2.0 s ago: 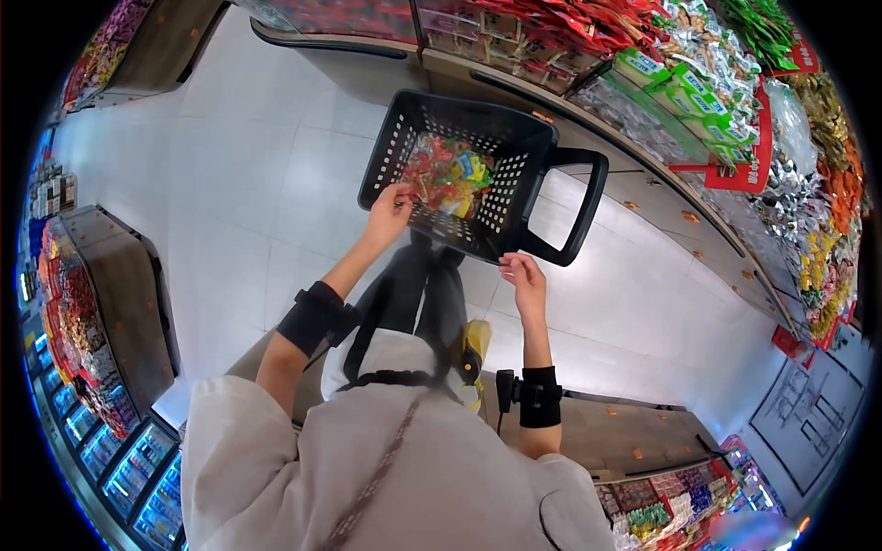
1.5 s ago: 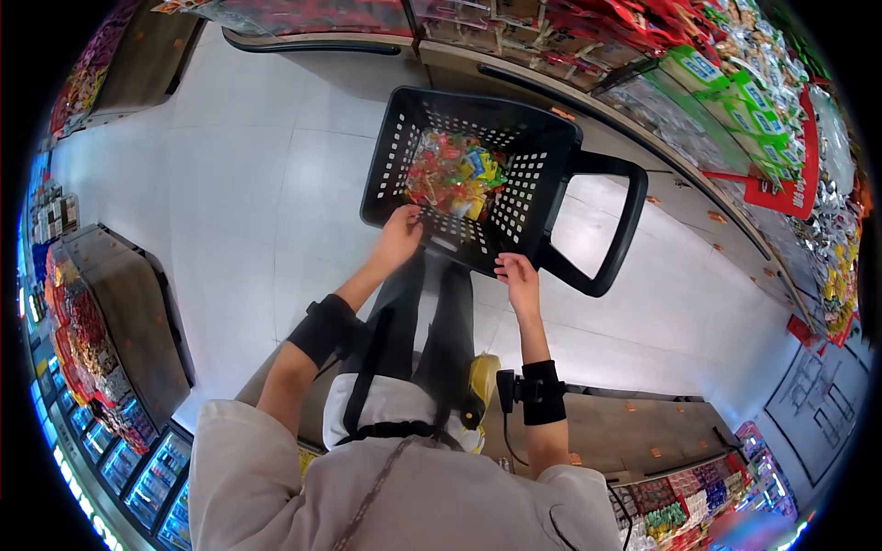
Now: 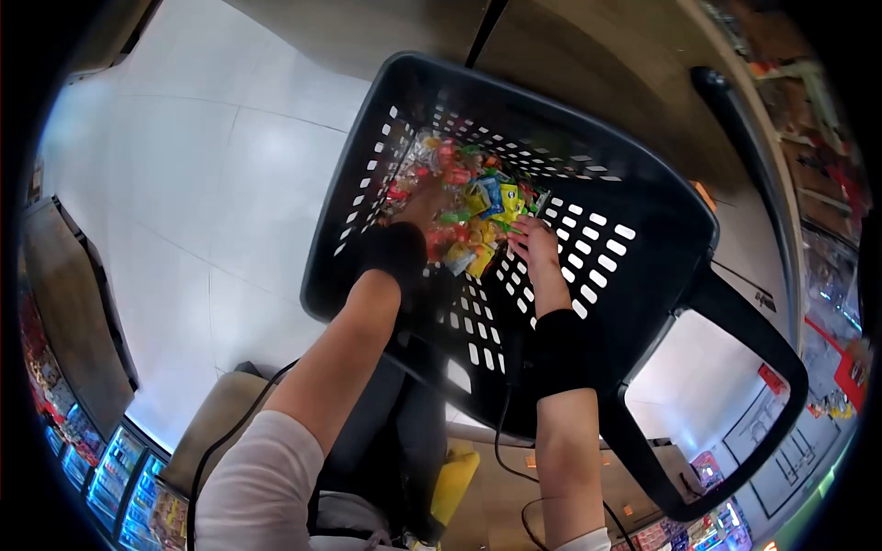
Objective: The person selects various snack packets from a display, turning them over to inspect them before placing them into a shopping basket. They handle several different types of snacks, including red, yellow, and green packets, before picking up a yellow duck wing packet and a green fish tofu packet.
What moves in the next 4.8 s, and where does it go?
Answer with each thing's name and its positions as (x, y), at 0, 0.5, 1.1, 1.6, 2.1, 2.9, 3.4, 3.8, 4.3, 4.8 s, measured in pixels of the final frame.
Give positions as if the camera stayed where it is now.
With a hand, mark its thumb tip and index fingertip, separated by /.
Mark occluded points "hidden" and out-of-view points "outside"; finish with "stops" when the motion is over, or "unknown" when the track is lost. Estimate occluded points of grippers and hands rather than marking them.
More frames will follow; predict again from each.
green snack packet with clear window: hidden (459, 208) (460, 239) hidden hidden hidden hidden hidden hidden hidden
left hand: (444, 198)/(431, 185) (456, 198)/(438, 186) (479, 221)/(452, 192) unknown
right hand: (526, 217)/(517, 217) (518, 215)/(508, 214) (544, 263)/(524, 258) unknown

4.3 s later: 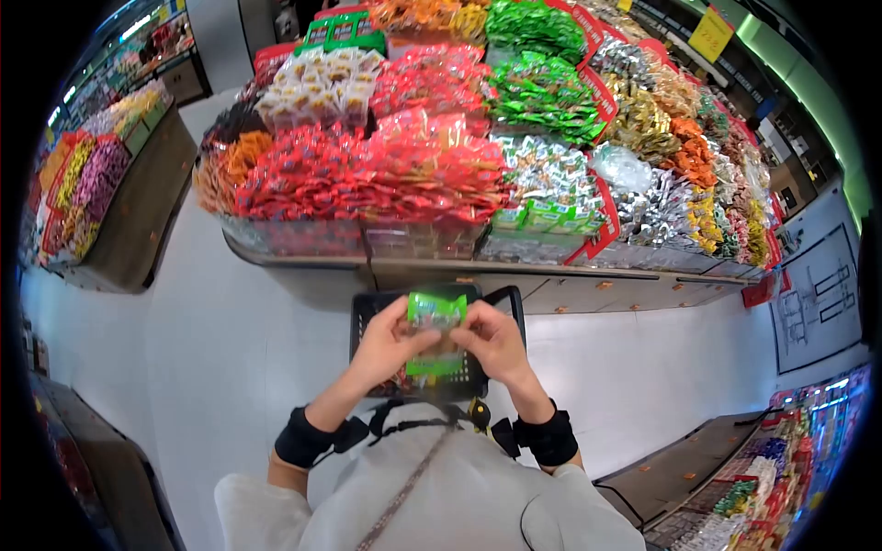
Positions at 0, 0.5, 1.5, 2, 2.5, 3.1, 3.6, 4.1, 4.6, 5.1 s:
green snack packet with clear window: (436, 335) (413, 351) (622, 401) (652, 382) (645, 300) (635, 173) (631, 139) (608, 99) (549, 83) (541, 81)
left hand: (435, 334)/(434, 302) (416, 347)/(411, 324) (622, 401)/(626, 389) (653, 381)/(654, 366) (646, 300)/(641, 288) (633, 177)/(628, 166) (620, 144)/(624, 133) (569, 89)/(565, 80) (532, 96)/(535, 86) (531, 87)/(530, 85)
right hand: (453, 332)/(463, 332) (426, 348)/(432, 333) (636, 394)/(637, 389) (665, 374)/(662, 373) (660, 295)/(656, 295) (648, 174)/(645, 164) (641, 145)/(641, 136) (624, 104)/(628, 99) (563, 96)/(561, 93) (557, 95)/(552, 92)

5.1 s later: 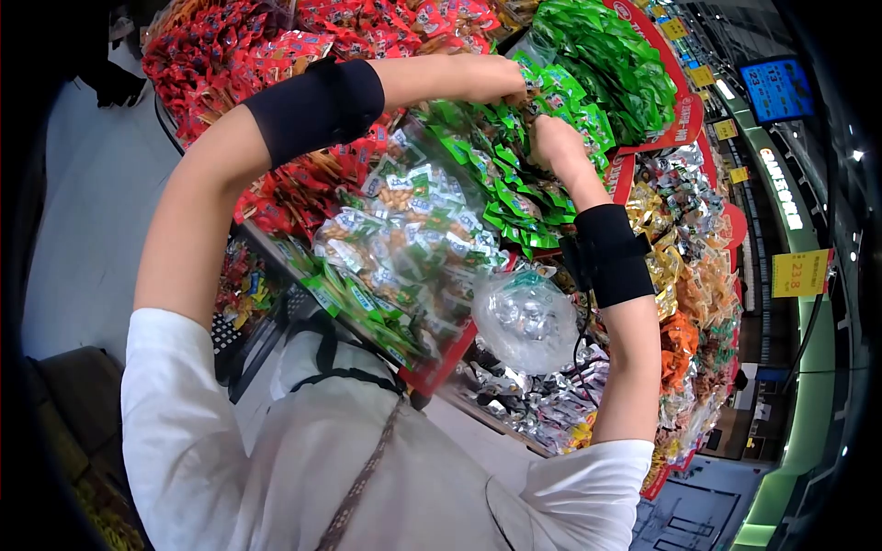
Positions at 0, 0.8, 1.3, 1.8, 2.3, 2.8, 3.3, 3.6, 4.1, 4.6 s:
green snack packet with clear window: (529, 107) (553, 128) (563, 134) hidden hidden hidden hidden hidden hidden hidden
left hand: (498, 102)/(501, 98) (516, 121)/(517, 117) (529, 133)/(522, 127) (536, 132)/(558, 108) (297, 426)/(290, 409) (220, 442)/(208, 426) (132, 373)/(128, 356) (126, 363)/(125, 347) (119, 412)/(116, 398) (92, 392)/(88, 378)
right hand: (540, 148)/(539, 140) (596, 258)/(604, 252) (591, 296)/(595, 292) (593, 397)/(595, 386) (464, 465)/(467, 451) (379, 461)/(377, 446) (265, 430)/(266, 418) (225, 433)/(227, 423) (216, 471)/(216, 462) (190, 451)/(191, 442)

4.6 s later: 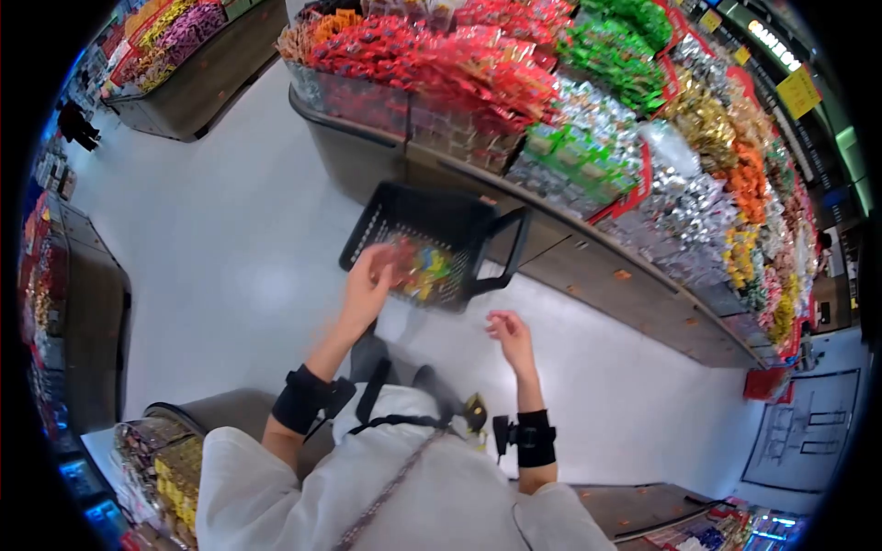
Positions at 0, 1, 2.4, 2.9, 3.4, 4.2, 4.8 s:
yellow fish tofu packet: hidden (439, 263) (439, 263) (439, 263) (439, 263) (411, 217) (402, 185)
left hand: (388, 267)/(389, 247) (323, 207)/(326, 198) (364, 228)/(368, 222) (375, 227)/(378, 222) (373, 231)/(377, 226) (384, 212)/(388, 214) (379, 178)/(386, 170)
right hand: (494, 318)/(490, 313) (413, 274)/(411, 274) (425, 252)/(428, 254) (424, 259)/(427, 259) (424, 260)/(427, 259) (418, 215)/(419, 215) (423, 171)/(428, 157)

